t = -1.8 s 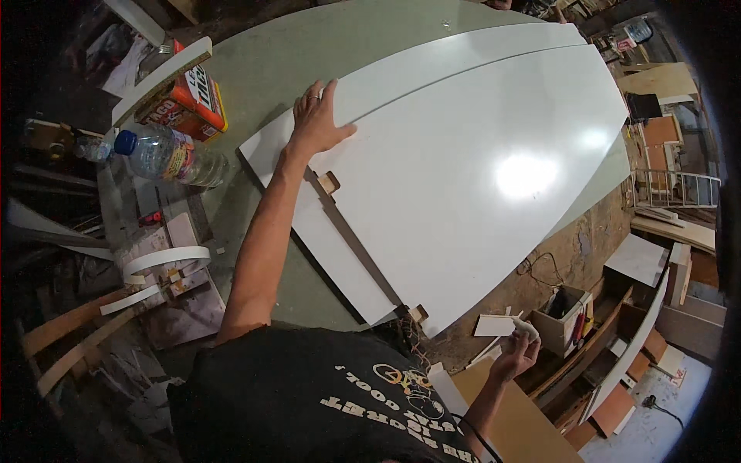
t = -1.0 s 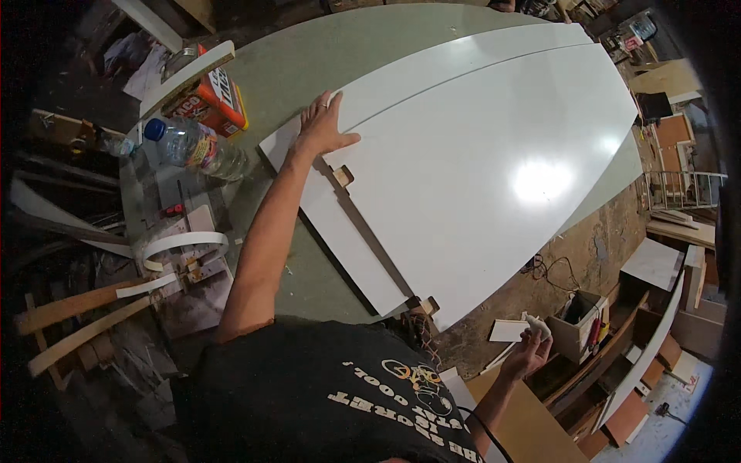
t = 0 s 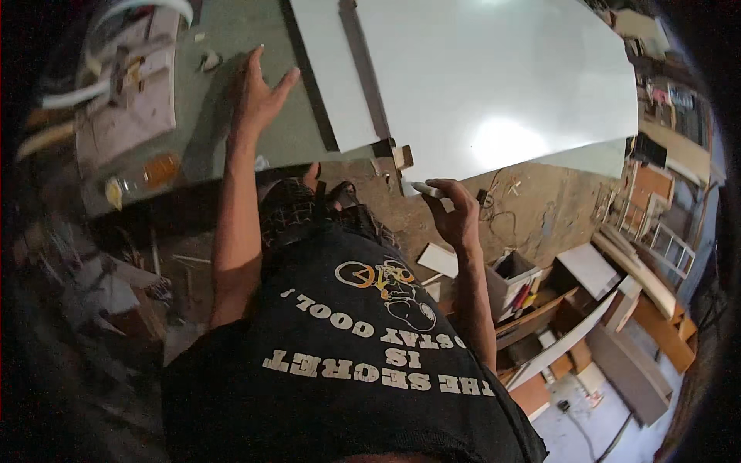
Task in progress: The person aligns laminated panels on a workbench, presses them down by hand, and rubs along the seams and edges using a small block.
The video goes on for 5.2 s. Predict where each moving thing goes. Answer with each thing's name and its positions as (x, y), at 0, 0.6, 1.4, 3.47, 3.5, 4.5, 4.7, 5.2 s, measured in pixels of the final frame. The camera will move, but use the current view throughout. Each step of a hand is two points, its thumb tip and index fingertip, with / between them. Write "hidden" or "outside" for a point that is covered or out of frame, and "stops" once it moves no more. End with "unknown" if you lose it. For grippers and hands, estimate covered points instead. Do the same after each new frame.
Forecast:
small white glue bottle: (427, 190) (416, 176) (421, 177) (432, 203) (434, 201) (416, 203) (433, 203) (404, 212)
left hand: (295, 73)/(259, 50) (269, 74)/(241, 56) unknown
right hand: (427, 194)/(431, 183) (417, 177)/(413, 170) (423, 177)/(417, 172) (422, 204)/(427, 200) (429, 201)/(434, 196) (423, 208)/(419, 201) (432, 203)/(433, 197) (405, 213)/(404, 207)

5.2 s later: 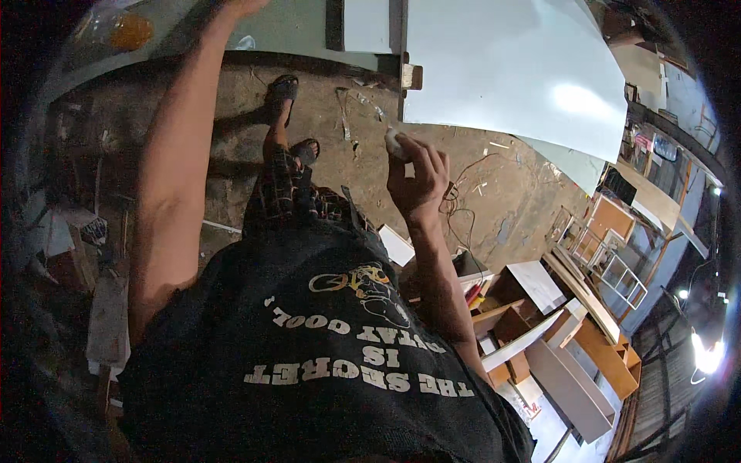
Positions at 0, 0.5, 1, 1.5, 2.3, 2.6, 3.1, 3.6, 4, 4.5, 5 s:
small white glue bottle: (396, 145) (431, 196) (445, 228) (426, 232) outside outside outside outside outside (533, 61) (516, 137)
right hand: (396, 148)/(399, 138) (425, 187)/(431, 185) (440, 222)/(440, 220) (427, 233)/(425, 230) outside outside outside outside outside (535, 65)/(539, 65) (515, 142)/(519, 140)

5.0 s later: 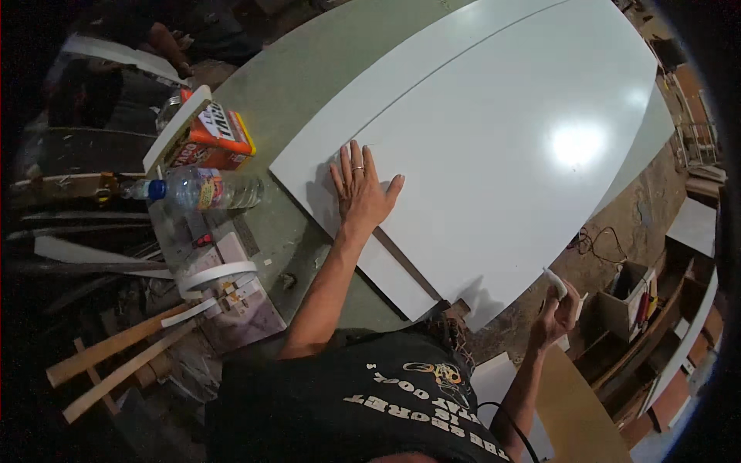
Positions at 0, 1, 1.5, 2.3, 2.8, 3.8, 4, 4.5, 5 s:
small white glue bottle: (557, 284) (578, 321) (579, 317) (581, 320) (583, 318) (457, 229) (390, 185) (369, 172) (394, 152)
left hand: (398, 180)/(364, 146) (430, 159)/(393, 132) (429, 161)/(394, 134) (401, 175)/(361, 150) (379, 187)/(335, 166) (355, 204)/(334, 175) (357, 204)/(339, 175) (354, 210)/(341, 182) (365, 207)/(348, 177)
right hand: (556, 292)/(561, 283) (577, 331)/(581, 322) (579, 323)/(582, 314) (580, 325)/(584, 317) (583, 325)/(587, 316) (459, 233)/(461, 226) (395, 189)/(393, 181) (375, 176)/(372, 167) (400, 159)/(398, 150)

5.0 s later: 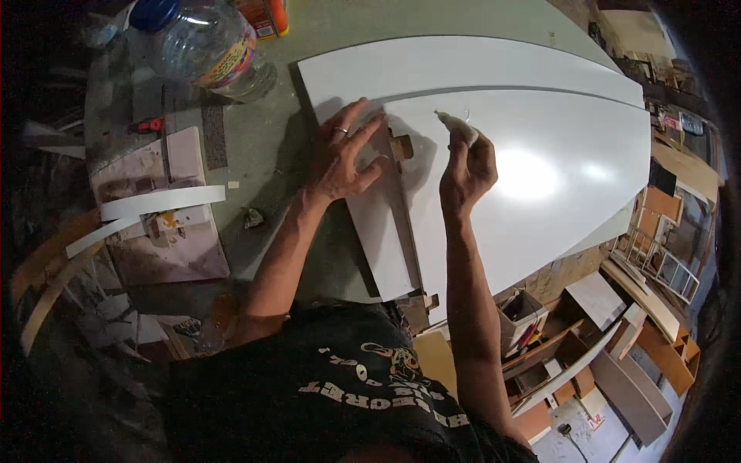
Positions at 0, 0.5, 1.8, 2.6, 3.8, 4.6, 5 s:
small white glue bottle: (457, 126) (488, 199) (509, 245) (512, 268) (530, 290) (527, 344) (530, 346)
left hand: (385, 162)/(379, 117) (397, 161)/(388, 108) (441, 156)/(463, 114) (431, 143)/(451, 104) (398, 151)/(394, 102) (309, 265)/(287, 268) (576, 227)/(578, 218)
right hand: (460, 138)/(463, 128) (488, 206)/(491, 196) (508, 250)/(509, 244) (510, 272)/(512, 266) (529, 298)/(531, 291) (528, 347)/(526, 343) (531, 348)/(532, 342)

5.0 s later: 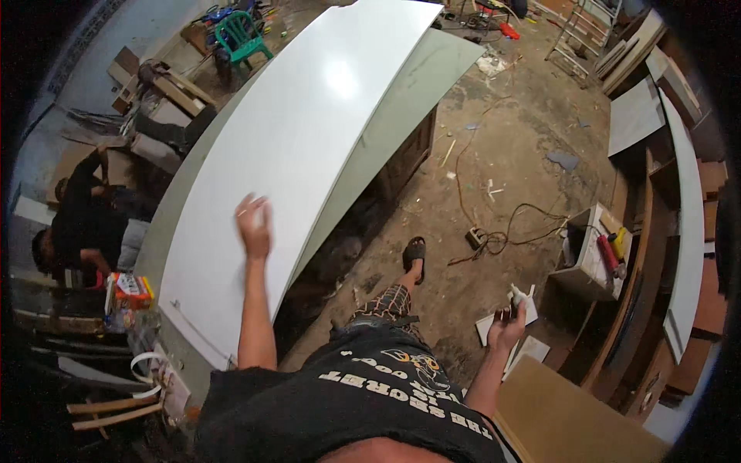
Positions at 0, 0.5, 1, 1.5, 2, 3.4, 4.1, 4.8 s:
small white glue bottle: (522, 302) (575, 255) (585, 115) (571, 59) (538, 14) outside (293, 10) (262, 27)
left hand: (266, 208)/(263, 201) (435, 124)/(424, 107) (459, 71)/(442, 63) (450, 59)/(434, 54) (437, 53)/(420, 49) (448, 47)/(453, 53) (416, 40)/(423, 46) (322, 15)/(321, 18)
right hand: (526, 301)/(520, 294) (578, 258)/(573, 253) (588, 115)/(583, 113) (574, 60)/(570, 59) (539, 14)/(536, 15) outside (294, 9)/(293, 12) (268, 27)/(264, 31)

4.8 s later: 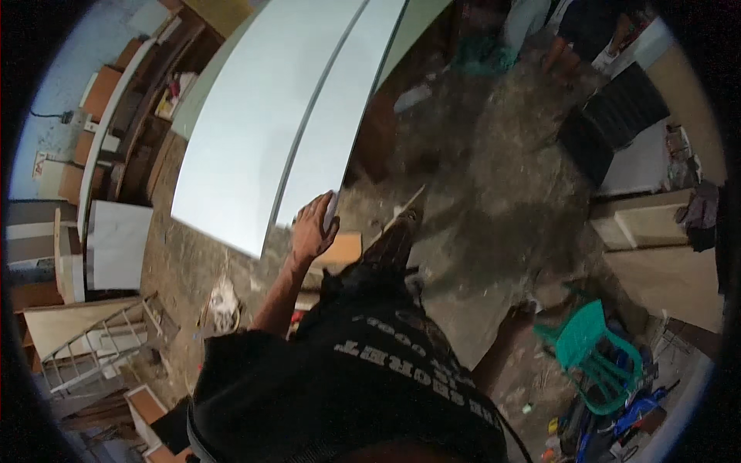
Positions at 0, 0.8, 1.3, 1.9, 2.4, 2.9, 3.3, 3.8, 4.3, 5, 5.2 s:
small white glue bottle: (531, 304) (525, 106) (483, 32) outside outside outside outside outside outside outside outside
left hand: (332, 221)/(324, 195) (384, 75)/(371, 58) (391, 66)/(369, 55) (398, 32)/(384, 22) (393, 15)/(383, 9) (391, 21)/(382, 22) (392, 23)/(382, 24) (393, 20)/(384, 22) (392, 19)/(383, 20) (390, 11)/(385, 6) (391, 16)/(384, 11)
right hand: (516, 301)/(524, 296) (522, 108)/(524, 109) (488, 28)/(485, 32) outside outside outside outside outside outside outside outside

